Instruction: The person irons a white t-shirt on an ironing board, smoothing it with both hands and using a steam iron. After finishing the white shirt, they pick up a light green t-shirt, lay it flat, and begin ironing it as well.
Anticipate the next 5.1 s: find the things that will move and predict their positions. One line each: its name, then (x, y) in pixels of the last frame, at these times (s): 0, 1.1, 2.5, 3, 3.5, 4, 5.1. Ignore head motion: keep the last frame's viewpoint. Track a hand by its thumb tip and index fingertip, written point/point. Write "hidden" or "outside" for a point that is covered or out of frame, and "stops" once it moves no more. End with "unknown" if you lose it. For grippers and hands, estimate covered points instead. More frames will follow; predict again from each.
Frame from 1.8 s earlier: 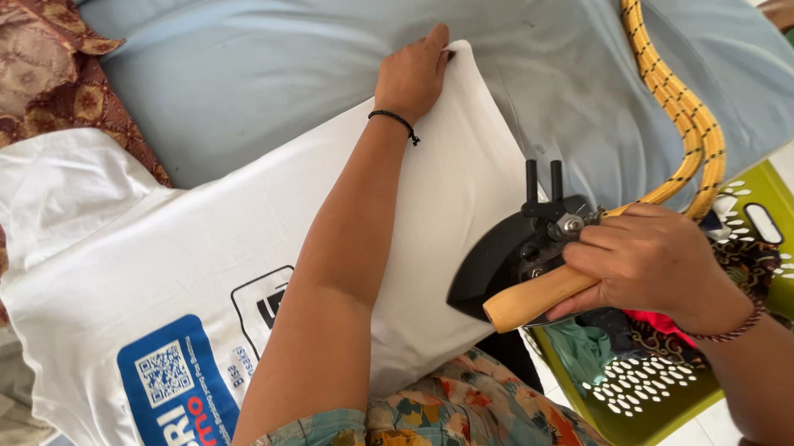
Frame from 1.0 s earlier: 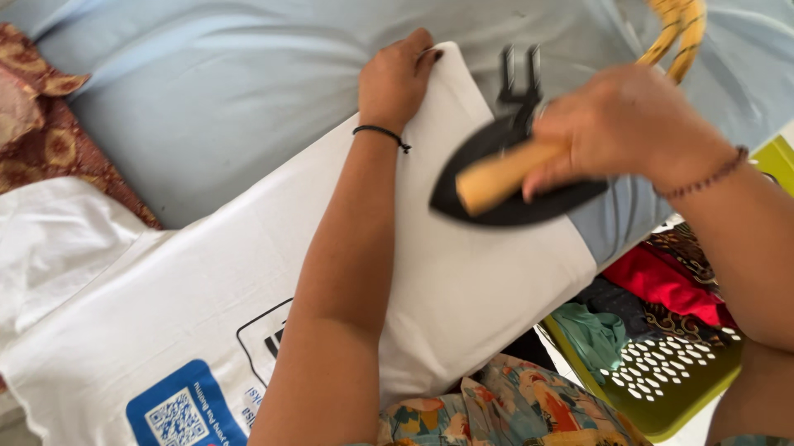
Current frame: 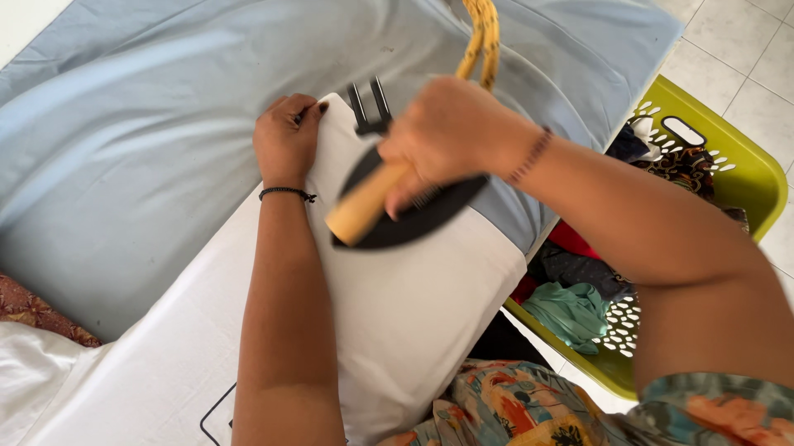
black steam iron with wooden handle: (403, 198) (299, 201) (300, 265) (311, 302) (263, 364) (172, 406) outside
left hand: (319, 105)/(314, 104) (220, 262)/(206, 232) outside outside outside outside outside
right hand: (395, 217)/(420, 159) (267, 212)/(304, 165) (248, 295)/(271, 246) (290, 354)/(284, 300) (210, 433)/(207, 376) outside/(112, 418) outside

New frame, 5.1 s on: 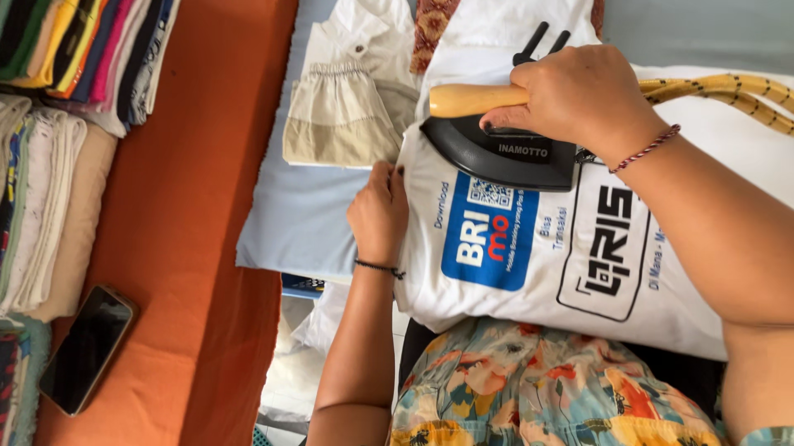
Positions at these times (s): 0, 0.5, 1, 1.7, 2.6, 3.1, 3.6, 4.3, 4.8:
black steam iron with wooden handle: (502, 141) (577, 265) (734, 252) outside outside outside stops
white printed t-shirt: (608, 204) (608, 204) (608, 204) (608, 204) (624, 204) (587, 219) (604, 217) (618, 233) (606, 232)
left hand: (397, 171)/(394, 177) (396, 170)/(394, 174) (396, 172)/(392, 172) (416, 186)/(399, 168) (487, 27)/outside (434, 19)/(422, 7) outside (430, 128)/(449, 103) (441, 120)/(444, 108)
right hand: (485, 130)/(533, 101) (569, 291)/(598, 250) (724, 264)/(788, 245) outside outside outside outside outside outside

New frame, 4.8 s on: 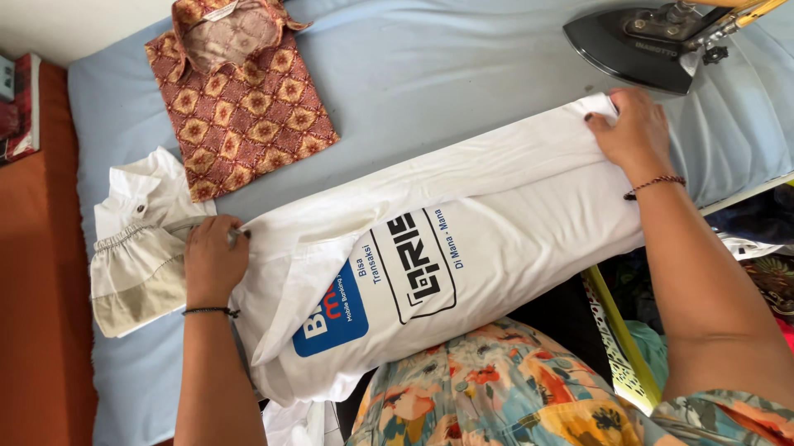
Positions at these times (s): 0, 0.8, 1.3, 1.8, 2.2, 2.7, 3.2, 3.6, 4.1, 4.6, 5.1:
black steam iron with wooden handle: (645, 37) (645, 37) (645, 37) (645, 37) (645, 37) (645, 37) outside (574, 58) (542, 81) (516, 89) (479, 109)
white printed t-shirt: (434, 248) (452, 236) (451, 235) (438, 233) stops
left hand: (239, 234)/(237, 223) (243, 176)/(233, 162) (232, 190)/(223, 165) (327, 184)/(316, 151) (346, 193)/(331, 149) (352, 187)/(333, 141) (354, 188)/(336, 143) (355, 187)/(337, 142) (355, 187)/(337, 141) (357, 189)/(336, 142) (354, 194)/(345, 152)
right hand: (591, 119)/(613, 99) (589, 88)/(599, 69) unknown

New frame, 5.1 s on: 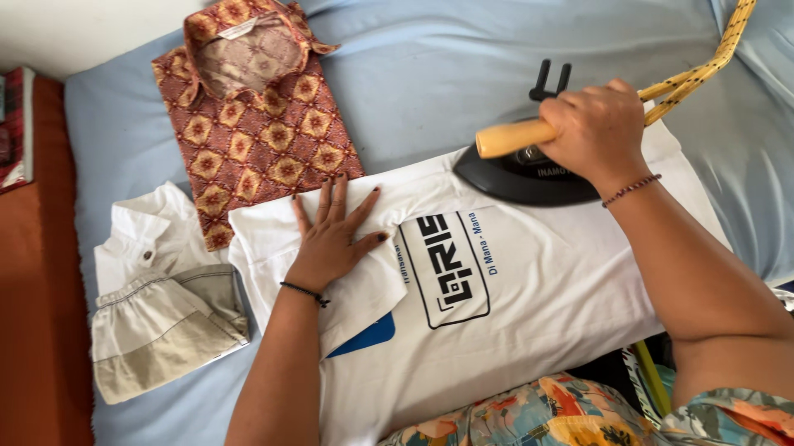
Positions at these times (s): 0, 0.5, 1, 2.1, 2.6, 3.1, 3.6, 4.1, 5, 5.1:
black steam iron with wooden handle: (531, 161) (495, 174) (461, 179) (411, 206) (331, 229) (275, 238) (290, 259) (334, 224) (572, 169) (560, 169)
left hand: (385, 236)/(375, 191) (391, 252)/(405, 216) (384, 261)/(393, 225) (241, 229)/(230, 223) (239, 222)/(232, 219) (231, 224)/(233, 217) (233, 221)/(233, 214) (227, 222)/(227, 215) (305, 209)/(301, 188) (360, 218)/(356, 185)
right hand: (544, 119)/(563, 131) (510, 129)/(528, 141) (470, 137)/(488, 144) (411, 180)/(437, 158) (322, 207)/(340, 181) (256, 229)/(276, 202) (277, 244)/(289, 220) (316, 214)/(325, 184) (565, 157)/(602, 136) (552, 155)/(586, 134)

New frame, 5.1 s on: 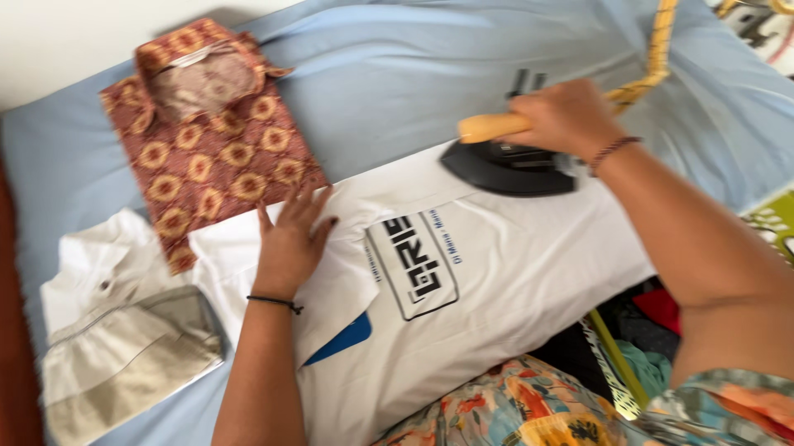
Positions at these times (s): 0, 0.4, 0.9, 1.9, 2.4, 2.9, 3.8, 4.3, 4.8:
black steam iron with wooden handle: (511, 156) (513, 144) (575, 123) (382, 107) stops
white printed t-shirt: (434, 273) (434, 273) (434, 273) (434, 273) (434, 273) (451, 239) (432, 267) (426, 262) (423, 266)
left hand: (330, 220)/(323, 189) (348, 221)/(338, 184) (350, 224)/(338, 186) (349, 228)/(336, 188) (348, 227)/(334, 190) (257, 333)/(272, 297) (284, 356)/(277, 317) (290, 384)/(278, 318) (225, 273)/(227, 271)
right hand: (502, 143)/(529, 122) (506, 127)/(534, 112) (573, 105)/(605, 90) (404, 139)/(391, 76) (572, 140)/(577, 104) (557, 150)/(550, 124) (347, 251)/(348, 246) (341, 240)/(344, 238) (331, 206)/(341, 210)

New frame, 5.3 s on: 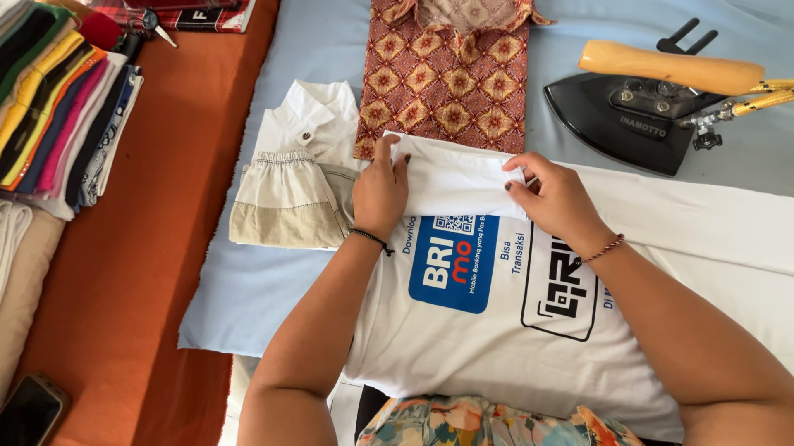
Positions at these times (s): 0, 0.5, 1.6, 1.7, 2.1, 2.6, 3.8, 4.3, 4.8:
black steam iron with wooden handle: (630, 109) (630, 109) (661, 90) (617, 115) (519, 188) (495, 185) (470, 178) (606, 191) (704, 184)
left hand: (403, 158)/(394, 140) (448, 188)/(432, 135) (458, 209)/(436, 140) (459, 206)/(437, 138) (431, 169)/(431, 133) (387, 150)/(377, 107) (404, 147)/(408, 114) (430, 171)/(419, 128) (430, 171)/(418, 126)
right hand: (505, 186)/(506, 166) (554, 148)/(558, 135) (724, 75)/(724, 60) (692, 94)/(701, 78) (556, 164)/(568, 142) (509, 172)/(517, 134) (478, 166)/(489, 128) (638, 184)/(657, 147) (744, 170)/(779, 144)

